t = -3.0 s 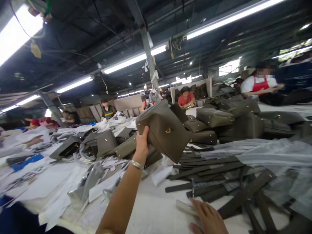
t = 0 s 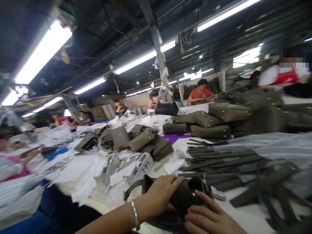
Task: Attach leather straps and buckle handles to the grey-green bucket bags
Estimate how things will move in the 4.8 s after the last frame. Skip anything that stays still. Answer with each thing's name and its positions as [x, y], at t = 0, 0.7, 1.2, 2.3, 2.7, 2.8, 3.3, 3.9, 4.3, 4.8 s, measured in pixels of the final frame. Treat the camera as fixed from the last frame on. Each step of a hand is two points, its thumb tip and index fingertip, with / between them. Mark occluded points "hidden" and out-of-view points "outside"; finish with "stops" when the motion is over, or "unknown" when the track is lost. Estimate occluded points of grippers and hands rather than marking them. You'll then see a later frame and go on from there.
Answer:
grey-green bucket bag: [175, 198] [183, 206] stops
leather strap in plastic sleeve: hidden [289, 153] [282, 160] [188, 168] [183, 169] [180, 171] [164, 170] [157, 167] [156, 168] [153, 161]
left hand: [173, 214]/[182, 177] [171, 184]/[176, 172] [207, 157]/[209, 141] [151, 161]/[144, 166] [158, 171]/[157, 168] [162, 173]/[160, 170] [193, 180]/[184, 184] [171, 173]/[183, 170] [170, 177]/[184, 173] [203, 183]/[203, 181]
right hand: [196, 225]/[184, 227] [259, 143]/[264, 147] [226, 147]/[222, 146] [256, 196]/[248, 195] [240, 182]/[235, 184] [234, 180]/[229, 182] [220, 184]/[215, 185] [240, 191]/[228, 183] [243, 200]/[232, 191] [211, 184]/[206, 174]

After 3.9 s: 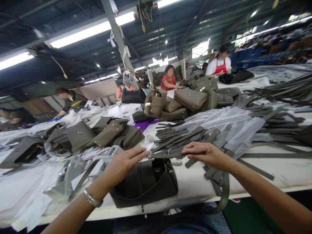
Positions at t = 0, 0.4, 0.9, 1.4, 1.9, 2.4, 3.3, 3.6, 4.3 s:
grey-green bucket bag: [145, 183] [145, 183] [145, 183] [147, 195] [150, 195] [152, 196] [156, 201] [154, 203] [156, 198]
leather strap in plastic sleeve: [122, 158] [120, 159] [115, 153] [114, 160] [117, 158] [119, 160] [115, 172] stops
left hand: [138, 159]/[149, 153] [136, 163]/[148, 155] [163, 159]/[164, 157] [163, 170]/[158, 176] [165, 172]/[157, 178] [166, 173]/[159, 179] [166, 173]/[169, 161] [164, 177]/[167, 170] [169, 185]/[166, 177]
right hand: [188, 157]/[181, 154] [189, 163]/[183, 158] [169, 158]/[166, 151] [167, 181]/[166, 172] [164, 177]/[168, 174] [166, 179]/[168, 175] [166, 180]/[166, 172] [168, 182]/[167, 177] [171, 180]/[172, 182]

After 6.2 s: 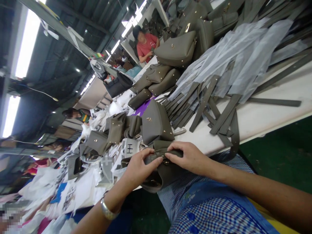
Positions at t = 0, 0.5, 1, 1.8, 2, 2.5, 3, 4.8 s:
grey-green bucket bag: [163, 171] [164, 171] [167, 170] [159, 172] [156, 175] [154, 177] [156, 175] [135, 187]
leather strap in plastic sleeve: [121, 173] [123, 172] [122, 173] [117, 175] [115, 176] [117, 176] [119, 176] [78, 162]
white-handled hand tool: [180, 131] [180, 131] [177, 132] [201, 127] [188, 154] [184, 156] [184, 155] hidden
left hand: [161, 158]/[158, 154] [162, 158]/[161, 156] [161, 157]/[159, 156] [158, 156]/[158, 154] [158, 156]/[158, 154] [159, 159]/[160, 155] [161, 158]/[162, 151] [71, 186]/[81, 179]
right hand: [168, 155]/[168, 155] [166, 154]/[173, 159] [176, 135]/[174, 135] [181, 139]/[178, 136] [166, 163]/[168, 166] [163, 165]/[169, 172] [162, 160]/[169, 165] [85, 141]/[89, 139]

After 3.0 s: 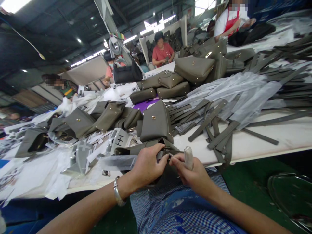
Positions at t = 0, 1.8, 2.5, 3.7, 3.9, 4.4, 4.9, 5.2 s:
grey-green bucket bag: [158, 172] [132, 180] stops
leather strap in plastic sleeve: [117, 162] [80, 131] [99, 149] [112, 151] [113, 150] [98, 148] [101, 132] [112, 121]
left hand: [167, 155]/[167, 149] [58, 157]/[70, 154] [104, 178]/[104, 167] [81, 164]/[76, 154] [81, 164]/[74, 155] [99, 153]/[98, 145] [127, 140]/[130, 136] [122, 132]/[122, 129]
right hand: [173, 156]/[174, 164] [105, 109]/[106, 109] [84, 150]/[103, 149] [93, 150]/[113, 153] [96, 150]/[114, 152] [82, 155]/[79, 137] [26, 113]/[42, 126] [83, 45]/[86, 55]

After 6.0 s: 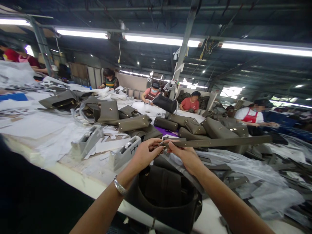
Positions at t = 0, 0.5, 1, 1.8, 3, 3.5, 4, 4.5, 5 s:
leather strap in plastic sleeve: [178, 144] [177, 149] [180, 150] [172, 166] [176, 183] [176, 185] [177, 184] [176, 183] [175, 187]
left hand: [164, 147]/[164, 142] [163, 151]/[164, 143] [163, 152]/[164, 145] [155, 151]/[155, 142] [156, 156]/[155, 150] [152, 160]/[149, 148] [146, 163]/[145, 154] [147, 165]/[144, 157] [147, 165]/[143, 157]
right hand: [170, 143]/[165, 142] [166, 148]/[163, 147] [165, 147]/[164, 150] [204, 121]/[197, 120] [159, 158]/[158, 149] [156, 158]/[152, 150] [160, 155]/[159, 152] [152, 159]/[149, 160] [148, 157]/[150, 162]

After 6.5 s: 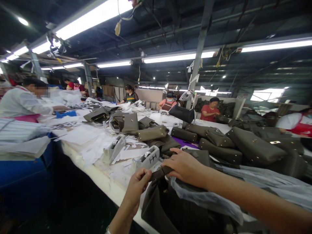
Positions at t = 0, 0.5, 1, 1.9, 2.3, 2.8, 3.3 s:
grey-green bucket bag: [185, 211] [185, 211] [191, 212] [225, 221] [226, 233] outside outside
leather strap in plastic sleeve: [205, 199] [215, 188] [203, 183] [208, 155] [215, 178] [241, 184] [251, 199]
left hand: [151, 170]/[147, 180] [143, 169]/[142, 158] [178, 167]/[174, 157] [179, 167]/[180, 167] [192, 190]/[192, 187] [201, 202]/[199, 203] [208, 206]/[200, 210]
right hand: [168, 175]/[165, 169] [167, 169]/[161, 162] [203, 208]/[198, 201] [227, 153]/[214, 144] [240, 162]/[221, 155] [231, 186]/[213, 181] [240, 199]/[216, 191]

